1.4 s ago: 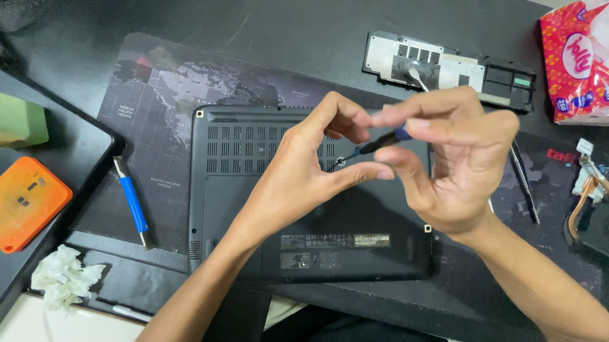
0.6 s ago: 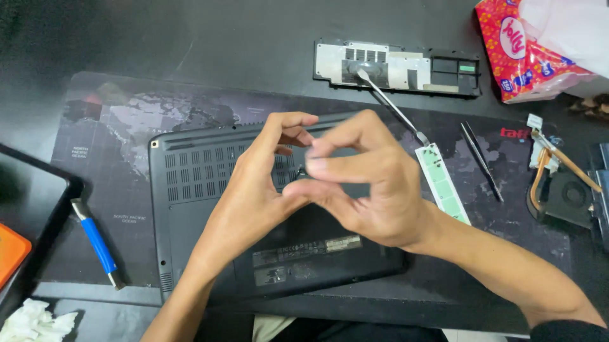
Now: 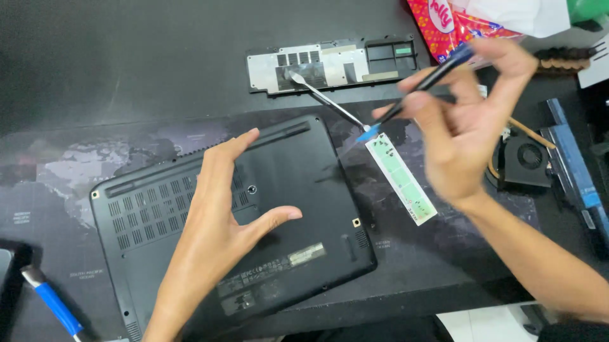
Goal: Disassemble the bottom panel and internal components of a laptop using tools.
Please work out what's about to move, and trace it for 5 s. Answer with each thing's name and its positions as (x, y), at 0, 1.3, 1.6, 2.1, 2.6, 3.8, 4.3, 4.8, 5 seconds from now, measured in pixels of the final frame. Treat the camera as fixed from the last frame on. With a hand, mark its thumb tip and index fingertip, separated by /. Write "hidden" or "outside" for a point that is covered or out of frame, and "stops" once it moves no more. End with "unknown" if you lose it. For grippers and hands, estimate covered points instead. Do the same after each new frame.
black precision screwdriver with blue cap: (409, 99) (499, 124) (508, 124) (500, 124) (498, 134) (423, 282) (415, 219) (393, 228) (412, 214)
left hand: (300, 213)/(251, 132) (374, 162)/(386, 143) (394, 147)/(387, 144) (390, 150)/(385, 142) (377, 155)/(373, 153) (304, 206)/(312, 188) (325, 208)/(332, 192) (394, 240)/(370, 211) (390, 228)/(389, 218)
right hand: (416, 91)/(476, 57) (519, 119)/(575, 98) (533, 120)/(588, 105) (528, 121)/(579, 104) (528, 133)/(523, 132) (418, 286)/(398, 274) (419, 226)/(398, 208) (415, 250)/(427, 228) (413, 227)/(416, 209)

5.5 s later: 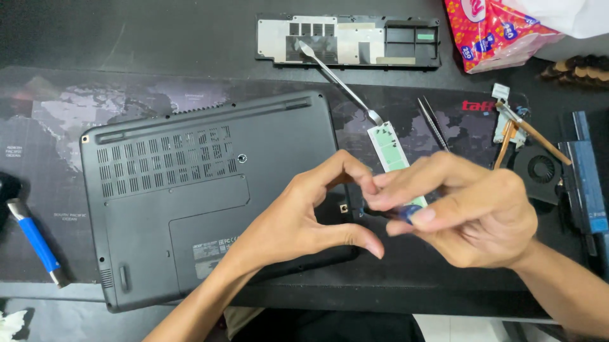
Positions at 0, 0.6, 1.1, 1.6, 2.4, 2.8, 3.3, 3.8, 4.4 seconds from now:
black laptop: (219, 199) (219, 199) (219, 199) (219, 199) (219, 199) (238, 209) (225, 196) (245, 210) (256, 200)
black precision screwdriver with blue cap: (390, 212) (389, 221) (394, 209) (391, 228) (367, 127) (296, 123) (335, 206) (370, 186) (209, 163)
left hand: (379, 245)/(368, 194) (378, 141)/(381, 130) (387, 135)/(391, 128) (382, 133)/(389, 119) (187, 276)/(187, 268) (187, 303)/(183, 290) (81, 198)/(89, 193) (87, 168)/(106, 164) (99, 179)/(117, 179)
right hand: (404, 222)/(406, 212) (400, 239)/(407, 230) (425, 226)/(436, 217) (403, 247)/(403, 250) (344, 130)/(348, 83) (281, 146)/(280, 109) (323, 214)/(335, 182) (367, 193)/(357, 181) (222, 148)/(233, 145)

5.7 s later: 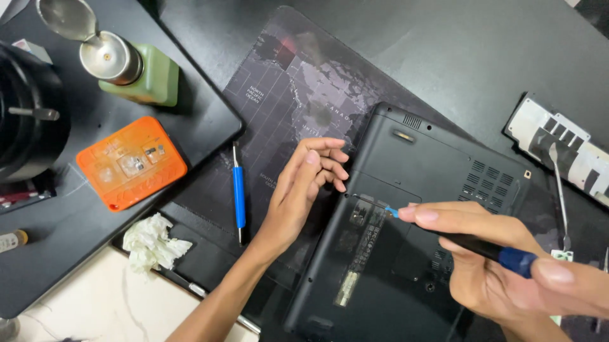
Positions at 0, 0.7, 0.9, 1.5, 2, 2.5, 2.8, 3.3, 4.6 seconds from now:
black precision screwdriver with blue cap: (447, 235) (404, 212) (406, 208) (405, 213) (393, 217) (394, 208) (389, 207) (432, 206) (375, 302)
left hand: (312, 152)/(340, 144) (311, 155)/(345, 154) (313, 155)/(348, 156) (313, 157)/(351, 156) (314, 156)/(352, 156) (311, 158)/(350, 156) (307, 163)/(350, 160) (312, 150)/(352, 150) (377, 207)/(388, 198)
right hand: (454, 235)/(440, 214) (417, 214)/(492, 206) (433, 216)/(496, 201) (429, 200)/(495, 203) (417, 208)/(478, 220) (415, 203)/(465, 200) (415, 206)/(433, 199) (450, 214)/(443, 204) (393, 312)/(377, 287)

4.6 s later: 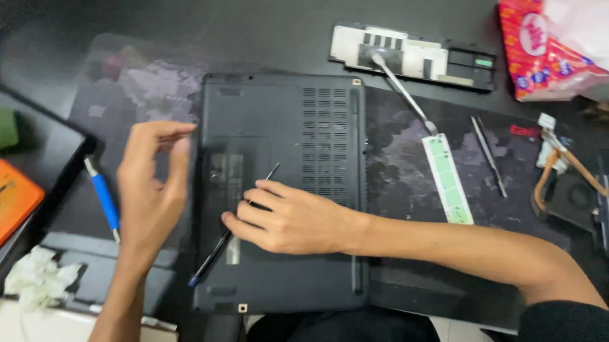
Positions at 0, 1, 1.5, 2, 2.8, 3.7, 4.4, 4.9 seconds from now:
black laptop: (282, 193) (282, 193) (282, 193) (282, 193) (282, 193) (296, 212) (303, 216) (353, 217)
black precision screwdriver with blue cap: (233, 226) (596, 18) (600, 38) (536, 62) (499, 108) (381, 148) (418, 175) (454, 149)
tiny black screw: hidden hidden (450, 114) (430, 109) (387, 118) (309, 170) (353, 224) (366, 185)
left hand: (182, 141)/(186, 130) (430, 153)/(433, 140) (441, 126)/(436, 117) (424, 115)/(415, 103) (381, 124)/(375, 116) (231, 112)/(194, 91) (218, 136)/(216, 114) (256, 204)/(245, 167)
right hand: (257, 230)/(228, 212) (575, 49)/(589, 21) outside (578, 41)/(534, 53) (530, 96)/(507, 98) (409, 142)/(411, 130) (442, 161)/(440, 155) unknown

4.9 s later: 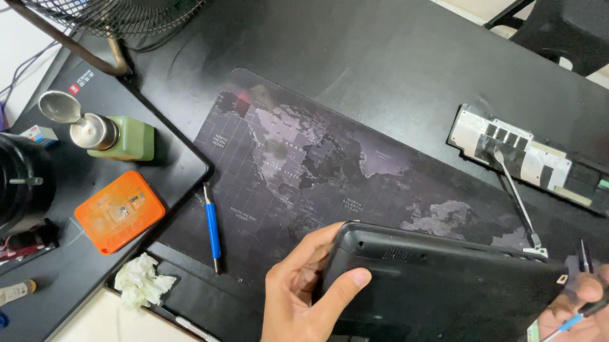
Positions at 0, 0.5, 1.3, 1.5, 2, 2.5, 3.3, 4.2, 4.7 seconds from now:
black laptop: (436, 299) (407, 306) (382, 293) (383, 293) (389, 291) (368, 270) (386, 294) (382, 292) (363, 253)
black precision screwdriver with blue cap: (552, 253) (599, 236) (381, 169) (367, 162) (356, 196) (360, 252) (376, 206) (413, 179) outside
tiny black screw: (436, 252) (452, 219) hidden hidden hidden hidden hidden hidden hidden
left hand: (365, 274)/(354, 227) (356, 231)/(352, 195) (337, 194)/(336, 173) (339, 193)/(337, 172) (335, 195)/(335, 170) (322, 211)/(327, 186) (329, 201)/(330, 178) (334, 201)/(332, 174) (314, 159)/(313, 143)

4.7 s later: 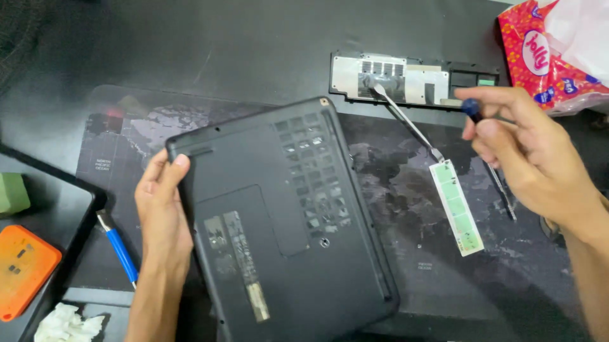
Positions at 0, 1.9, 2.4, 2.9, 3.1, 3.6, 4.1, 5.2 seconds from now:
black laptop: (283, 233) (279, 195) (279, 195) (279, 195) (279, 195) (279, 195) (279, 195) (292, 225)
black precision screwdriver with blue cap: (479, 122) hidden hidden (566, 172) (565, 173) (573, 175) (581, 154) (250, 96)
left hand: (185, 163)/(184, 148) (454, 195)/(460, 186) (462, 181)/(463, 170) (463, 180)/(468, 173) (460, 175)/(463, 171) (463, 164)/(467, 159) (324, 41)/(325, 24) (219, 128)/(253, 119)

